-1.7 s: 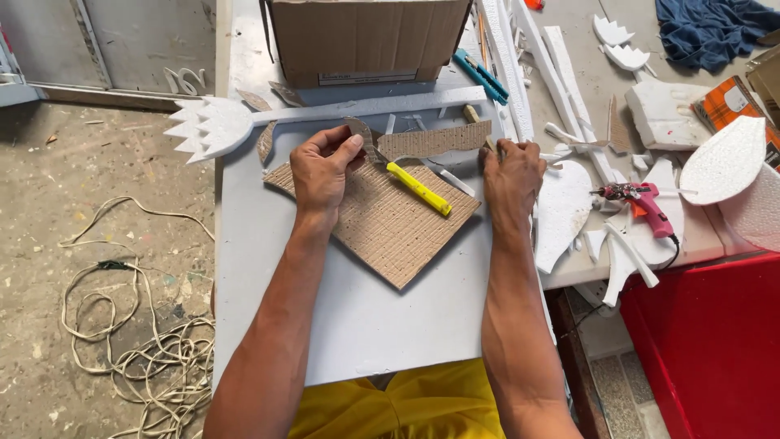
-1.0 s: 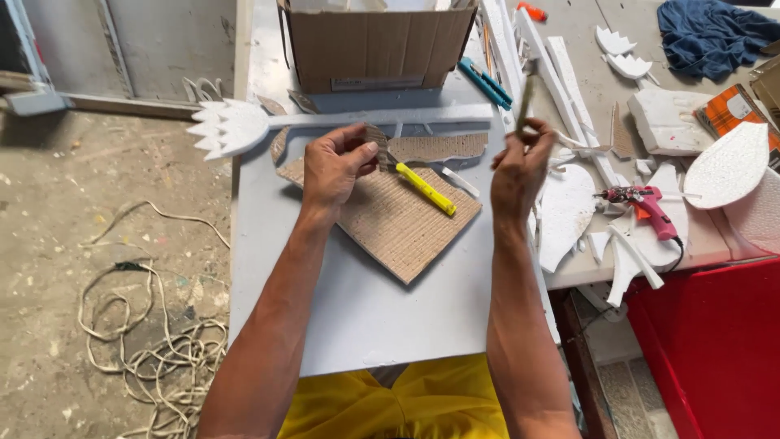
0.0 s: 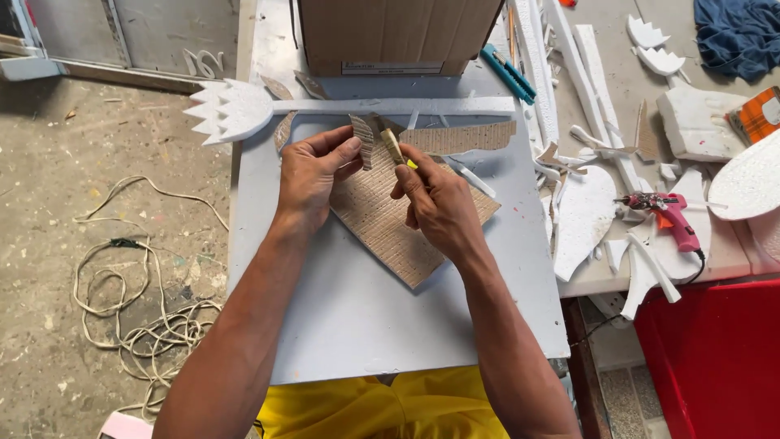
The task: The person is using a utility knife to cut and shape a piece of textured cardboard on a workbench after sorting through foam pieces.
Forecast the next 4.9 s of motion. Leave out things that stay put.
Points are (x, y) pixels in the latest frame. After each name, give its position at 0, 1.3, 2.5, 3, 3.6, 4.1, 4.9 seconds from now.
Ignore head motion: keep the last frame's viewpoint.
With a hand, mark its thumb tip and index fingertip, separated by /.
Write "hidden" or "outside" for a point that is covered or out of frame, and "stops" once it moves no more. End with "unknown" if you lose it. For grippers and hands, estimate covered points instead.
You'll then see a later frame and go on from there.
small leaf-shaped brown textured cutout: (363, 138) (364, 140) (349, 129) (337, 124) (347, 120) stops
knife with beige tape-wrapped handle: (394, 149) (384, 150) (373, 158) (368, 165) (367, 149) stops
left hand: (364, 137)/(355, 125) (364, 139)/(357, 126) (353, 132)/(340, 119) (340, 127)/(327, 115) (352, 130)/(342, 119) (348, 131)/(345, 117) (345, 130)/(340, 116)
right hand: (400, 166)/(397, 149) (390, 169)/(389, 144) (379, 179)/(378, 152) (379, 186)/(374, 171) (384, 186)/(378, 151) (380, 186)/(381, 148) (377, 186)/(377, 150)

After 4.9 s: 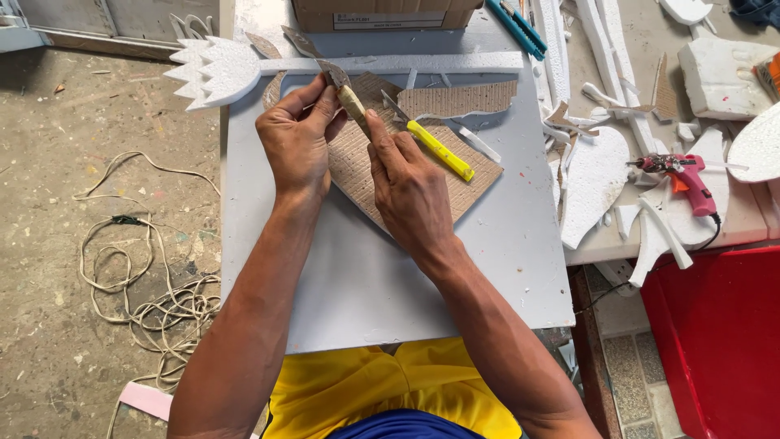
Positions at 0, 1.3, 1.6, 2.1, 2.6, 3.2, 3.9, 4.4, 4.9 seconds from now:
small leaf-shaped brown textured cutout: (334, 76) (316, 70) (304, 69) (341, 82) (332, 77) (315, 73) (401, 113) (412, 118) (381, 97)
knife with beige tape-wrapped handle: (355, 107) (343, 121) (352, 122) (384, 110) (373, 117) (362, 122) (435, 116) (430, 105) (469, 97)
left hand: (336, 88)/(330, 73) (317, 80)/(308, 65) (301, 76)/(294, 62) (338, 89)/(331, 71) (330, 85)/(324, 65) (316, 81)/(306, 68) (410, 118)/(396, 97) (422, 127)/(412, 109) (371, 101)/(361, 88)
right hand: (372, 150)/(371, 108) (355, 166)/(357, 125) (361, 166)/(367, 124) (404, 141)/(392, 120) (397, 144)/(387, 121) (381, 153)/(376, 126) (412, 131)/(413, 119) (423, 135)/(420, 138) (421, 129)/(431, 107)

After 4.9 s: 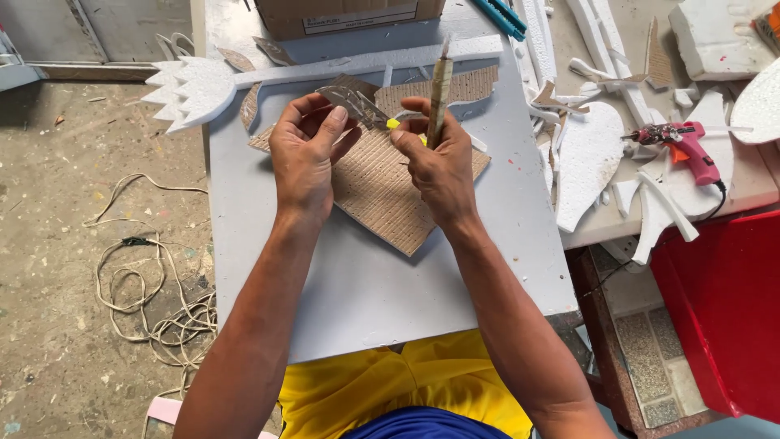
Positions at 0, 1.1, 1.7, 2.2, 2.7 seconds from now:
small leaf-shaped brown textured cutout: (351, 102) (300, 86) (302, 86) (295, 83) (294, 84)
knife with beige tape-wrapped handle: (439, 93) (332, 117) stops
left hand: (341, 107)/(330, 95) (307, 98)/(299, 87) (310, 101)/(303, 88) (302, 98)/(294, 84) (301, 99)/(292, 85)
right hand: (394, 131)/(402, 107) (358, 153)/(353, 121) stops

